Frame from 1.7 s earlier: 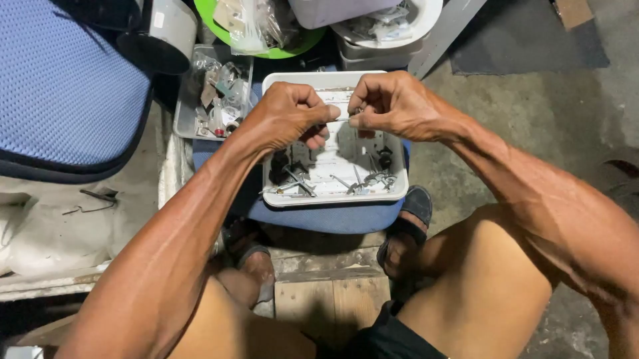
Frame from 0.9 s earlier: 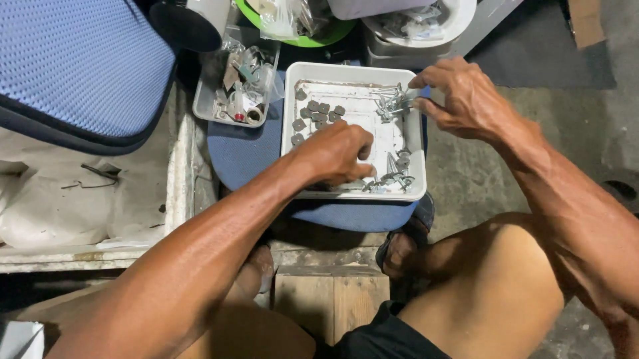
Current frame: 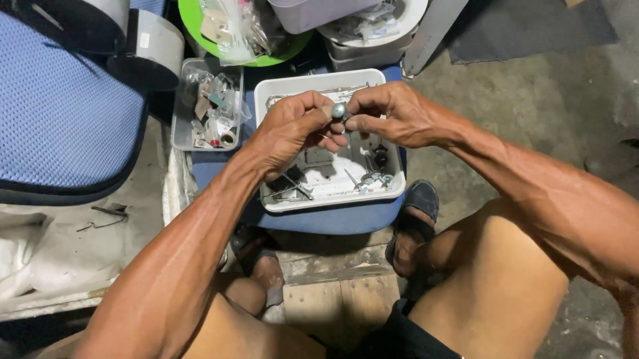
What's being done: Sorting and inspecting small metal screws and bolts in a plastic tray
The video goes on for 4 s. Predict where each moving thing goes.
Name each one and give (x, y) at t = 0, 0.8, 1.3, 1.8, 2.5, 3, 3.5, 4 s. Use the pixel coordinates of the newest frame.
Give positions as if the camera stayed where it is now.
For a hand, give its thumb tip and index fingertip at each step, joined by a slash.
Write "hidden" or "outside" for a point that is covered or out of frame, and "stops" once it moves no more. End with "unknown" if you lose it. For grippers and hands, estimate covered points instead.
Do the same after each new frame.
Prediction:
silver roofing nail: (338, 112) (309, 103) (301, 110) (310, 105) (350, 109) (368, 110) hidden hidden
silver roofing nail: hidden hidden hidden hidden hidden hidden (378, 149) (370, 115)
left hand: (334, 111)/(337, 116) (307, 111)/(294, 111) (275, 116)/(270, 108) (294, 104)/(298, 110) (296, 144)/(313, 151) (354, 127)/(357, 118) (325, 135)/(325, 137) (353, 131)/(350, 136)
right hand: (351, 126)/(346, 127) (314, 113)/(295, 92) (317, 97)/(315, 105) (316, 109)/(309, 96) (360, 99)/(348, 94) (376, 101)/(380, 110) (388, 149)/(383, 150) (375, 110)/(368, 103)

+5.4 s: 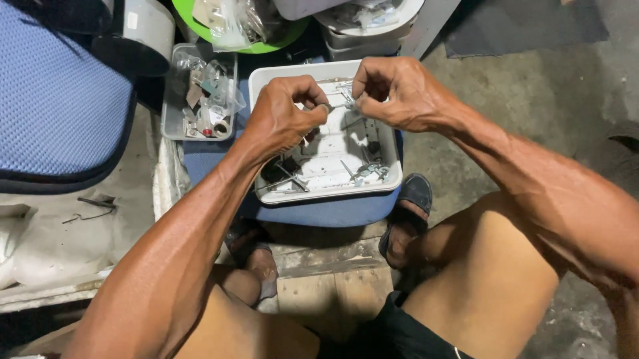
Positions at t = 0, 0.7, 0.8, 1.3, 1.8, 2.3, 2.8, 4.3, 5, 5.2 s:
silver roofing nail: (344, 105) (338, 82) (334, 94) hidden hidden hidden hidden hidden hidden hidden
silver roofing nail: hidden hidden hidden hidden hidden (374, 163) (372, 151) (341, 111) hidden hidden
left hand: (320, 113)/(323, 112) (313, 98)/(323, 106) (294, 81)/(300, 91) (291, 120)/(287, 120) (277, 144)/(278, 149) (350, 130)/(349, 137) (332, 140)/(337, 135) (326, 128)/(322, 123) (330, 135)/(329, 127) (355, 130)/(351, 120)
right hand: (361, 100)/(361, 101) (350, 84)/(352, 84) (341, 96)/(344, 96) (348, 130)/(346, 127) (357, 119)/(354, 120) (383, 172)/(386, 169) (384, 154)/(388, 150) (351, 105)/(352, 113) (378, 139)/(380, 138) (365, 109)/(366, 113)

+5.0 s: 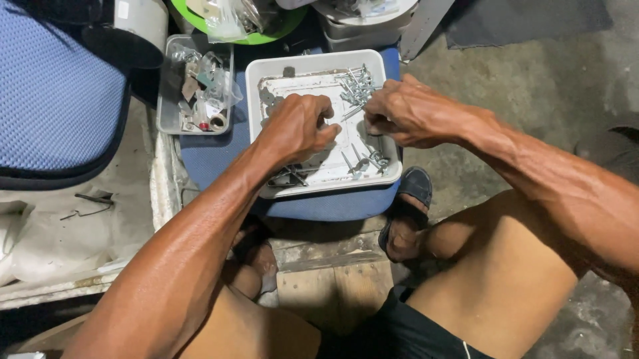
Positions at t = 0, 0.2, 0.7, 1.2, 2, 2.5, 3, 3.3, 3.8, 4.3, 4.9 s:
silver roofing nail: hidden (357, 108) (350, 94) (341, 94) (336, 84) (336, 91) (357, 114) hidden hidden hidden hidden
silver roofing nail: hidden hidden hidden hidden hidden hidden hidden hidden (361, 156) (344, 90) (341, 82)
left hand: (330, 128)/(329, 120) (355, 123)/(351, 112) (350, 100)/(355, 98) (345, 97)/(339, 97) (319, 100)/(315, 100) (334, 88)/(336, 92) (359, 114)/(356, 120) (361, 166)/(343, 161) (354, 164)/(347, 164) (341, 98)/(339, 100) (332, 80)/(327, 79)
right hand: (379, 131)/(381, 131) (366, 100)/(367, 105) (352, 90)/(360, 84) (345, 91)/(350, 88) (350, 77)/(350, 80) (338, 89)/(338, 88) (367, 109)/(375, 118) (393, 96)/(396, 99) (363, 121)/(367, 126) (352, 107)/(353, 107) (354, 82)/(354, 90)

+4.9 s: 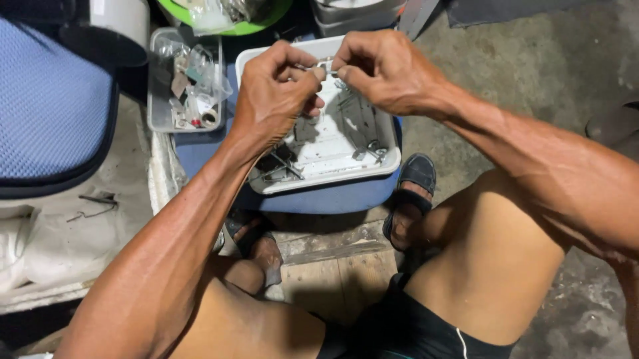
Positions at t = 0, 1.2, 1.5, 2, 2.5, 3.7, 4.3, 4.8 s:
silver roofing nail: (330, 72) (347, 72) hidden hidden hidden hidden hidden hidden
silver roofing nail: hidden (353, 151) (364, 146) (351, 86) (344, 89) (297, 69) hidden hidden
left hand: (320, 70)/(315, 69) (328, 96)/(318, 83) (356, 152)/(358, 154) (345, 90)/(343, 93) (346, 95)/(334, 90) (306, 66)/(301, 68) (364, 140)/(364, 147) (354, 113)/(349, 120)
right hand: (344, 71)/(345, 80) (353, 71)/(357, 78) (363, 86)/(372, 74) (360, 96)/(356, 98) (350, 86)/(351, 92) (303, 81)/(316, 75) (368, 97)/(383, 96) (357, 103)/(357, 106)

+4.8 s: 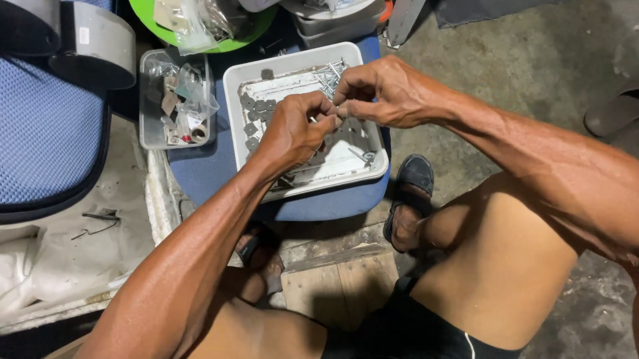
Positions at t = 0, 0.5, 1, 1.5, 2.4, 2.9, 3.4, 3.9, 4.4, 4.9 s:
silver roofing nail: (339, 112) (320, 100) (301, 90) (309, 108) hidden hidden hidden hidden hidden hidden
silver roofing nail: hidden hidden hidden hidden hidden (366, 149) (342, 112) (320, 110) (310, 102) hidden
left hand: (339, 118)/(333, 125) (314, 101)/(319, 111) (295, 87)/(298, 89) (302, 107)/(302, 106) (280, 101)/(279, 113) (294, 131)/(293, 132) (325, 119)/(322, 126) (309, 112)/(310, 123) (302, 100)/(296, 104) (279, 115)/(276, 119)
right hand: (338, 109)/(339, 111) (321, 93)/(321, 89) (304, 94)/(306, 87) (313, 110)/(308, 102) (351, 97)/(349, 100) (371, 148)/(372, 150) (347, 106)/(339, 110) (322, 109)/(326, 111) (319, 96)/(321, 96) (353, 106)/(345, 89)

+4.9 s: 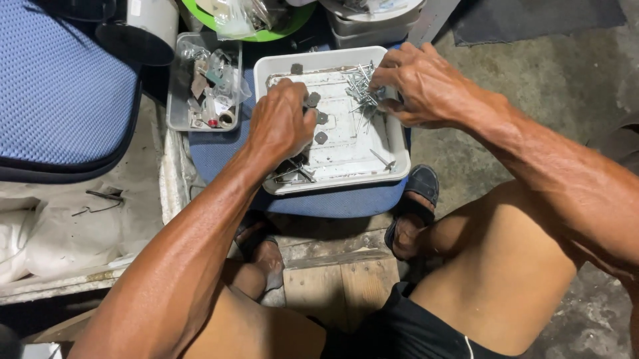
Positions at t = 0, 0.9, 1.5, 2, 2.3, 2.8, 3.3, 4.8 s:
silver roofing nail: (382, 160) (386, 104) (366, 107) (355, 96) (361, 98) (371, 136) (363, 119) (361, 95)
left hand: (308, 110)/(305, 113) (361, 122)/(365, 120) (343, 112)/(339, 114) (357, 96)/(343, 82) (330, 108)/(324, 109) (317, 151)/(316, 143) (341, 118)/(345, 113) (357, 98)/(361, 91)
right hand: (383, 109)/(376, 92) (387, 103)/(379, 102) (376, 110)/(378, 103) (358, 89)/(359, 93) (371, 97)/(377, 101) (384, 140)/(385, 143) (371, 122)/(379, 126) (359, 99)/(365, 84)

